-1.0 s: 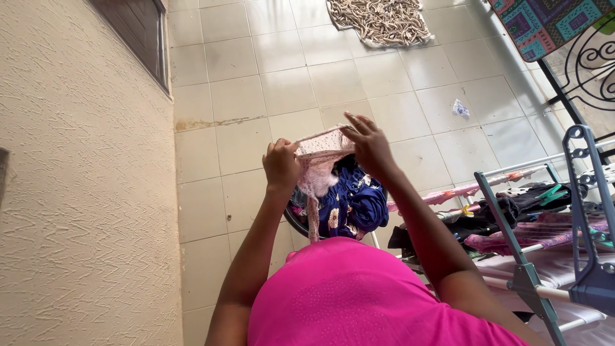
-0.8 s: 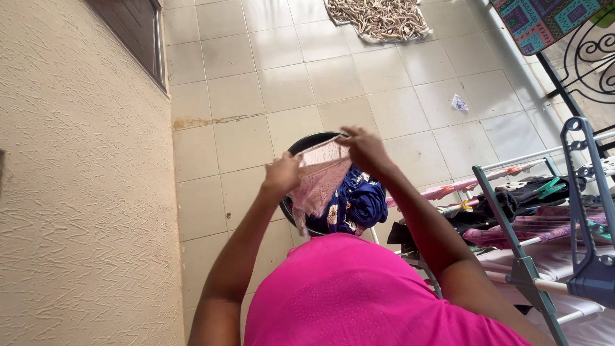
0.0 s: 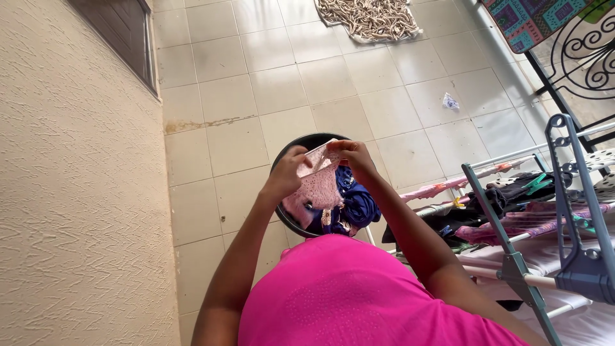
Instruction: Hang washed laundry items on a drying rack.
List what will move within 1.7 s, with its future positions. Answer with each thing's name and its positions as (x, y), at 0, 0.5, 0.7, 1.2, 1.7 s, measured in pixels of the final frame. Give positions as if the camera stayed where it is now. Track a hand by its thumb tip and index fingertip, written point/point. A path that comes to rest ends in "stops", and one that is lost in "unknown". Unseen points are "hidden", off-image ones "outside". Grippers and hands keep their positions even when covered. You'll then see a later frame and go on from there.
light pink patterned underwear: (316, 181) (315, 168) stops
left hand: (294, 174)/(306, 162) (306, 150)/(304, 150) (312, 154)/(306, 150) (304, 154)/(307, 154) (304, 157)/(301, 157)
right hand: (336, 152)/(328, 146) (323, 154)/(328, 139) (322, 154)/(327, 154) (320, 156)/(324, 152) (319, 158)/(319, 154)

